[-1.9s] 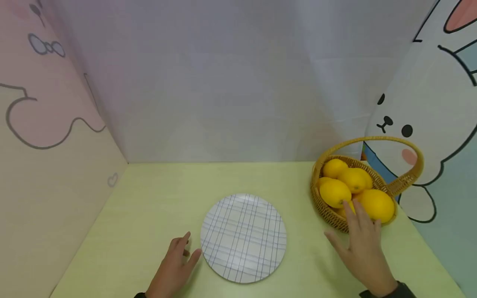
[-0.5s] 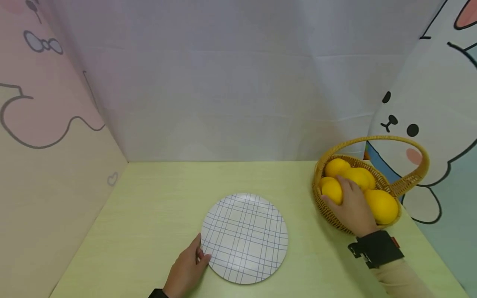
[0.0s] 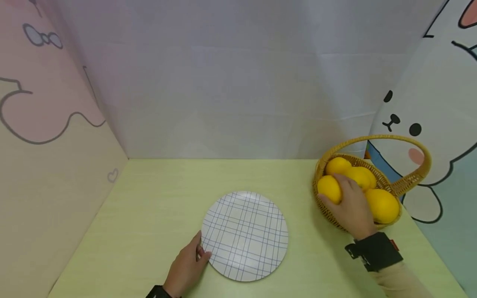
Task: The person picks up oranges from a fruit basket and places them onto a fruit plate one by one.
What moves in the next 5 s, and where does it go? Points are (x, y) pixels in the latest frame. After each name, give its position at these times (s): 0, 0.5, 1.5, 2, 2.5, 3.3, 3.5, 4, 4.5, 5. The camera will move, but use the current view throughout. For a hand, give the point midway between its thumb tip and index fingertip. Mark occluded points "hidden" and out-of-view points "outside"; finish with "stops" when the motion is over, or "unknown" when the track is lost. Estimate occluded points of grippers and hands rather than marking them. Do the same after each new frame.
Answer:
yellow citrus fruit: (332, 190) (297, 191) (231, 207) (222, 209) (222, 204) (224, 203) stops
right hand: (325, 186) (288, 188) (223, 206) (215, 210) (219, 203) (220, 202) (221, 202) (220, 204) (256, 202) (327, 203)

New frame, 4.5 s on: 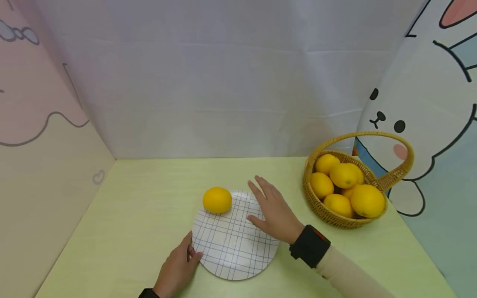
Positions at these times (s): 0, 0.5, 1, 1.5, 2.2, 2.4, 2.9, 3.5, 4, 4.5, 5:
yellow citrus fruit: (367, 201) (367, 201) (367, 201) (367, 201) (366, 200) (366, 200) (365, 199) (354, 196) (328, 196) (298, 195) (267, 200)
right hand: (248, 199) (318, 199) (363, 194) (366, 189) (362, 193) (362, 193) (361, 192) (350, 189) (322, 190) (291, 192) (258, 199)

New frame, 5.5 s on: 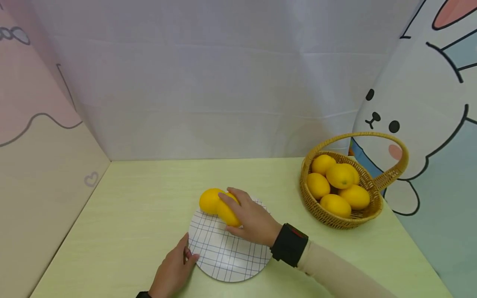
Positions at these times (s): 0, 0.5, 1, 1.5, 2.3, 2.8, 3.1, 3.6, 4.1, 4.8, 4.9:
yellow citrus fruit: (230, 209) (211, 217) (201, 224) (201, 224) (201, 224) (201, 224) (200, 225) (200, 230) stops
right hand: (221, 212) (202, 223) (193, 230) (192, 231) (190, 234) (190, 234) (189, 233) (183, 231) (219, 195) (281, 179) (287, 178)

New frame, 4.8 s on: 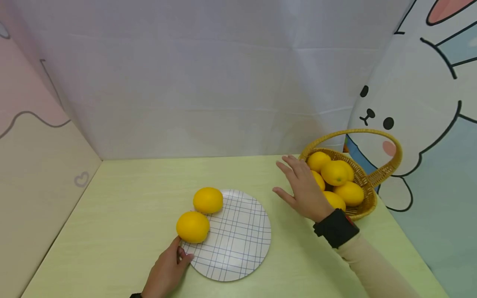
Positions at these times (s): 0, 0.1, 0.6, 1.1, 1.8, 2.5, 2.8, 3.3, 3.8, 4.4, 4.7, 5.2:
yellow citrus fruit: (334, 172) (334, 172) (334, 172) (333, 172) (332, 170) (333, 171) (334, 171) (334, 169) (327, 171) (294, 185) (279, 196) (254, 215)
left hand: (189, 246) (188, 247) (188, 246) (188, 246) (189, 246) (193, 255) (193, 255) (190, 248) stops
right hand: (275, 177) (281, 176) (316, 169) (324, 163) (319, 164) (324, 169) (325, 168) (325, 163) (317, 168) (284, 185) (268, 198) (243, 219)

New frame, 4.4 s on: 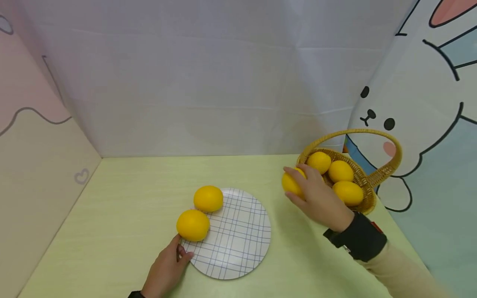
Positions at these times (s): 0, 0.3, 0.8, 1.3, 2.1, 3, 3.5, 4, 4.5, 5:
yellow citrus fruit: (295, 182) (279, 193) (254, 212) (234, 231) (215, 248) (205, 256) (204, 258) (205, 256) stops
right hand: (285, 182) (269, 195) (243, 215) (223, 234) (202, 256) (196, 263) stops

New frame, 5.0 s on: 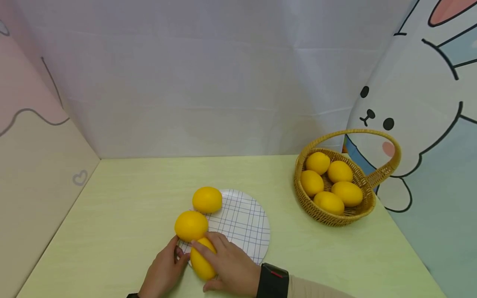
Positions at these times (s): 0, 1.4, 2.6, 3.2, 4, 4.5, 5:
right hand: (194, 266) (286, 188) (317, 191) (317, 195) (320, 204) (320, 195) (320, 190)

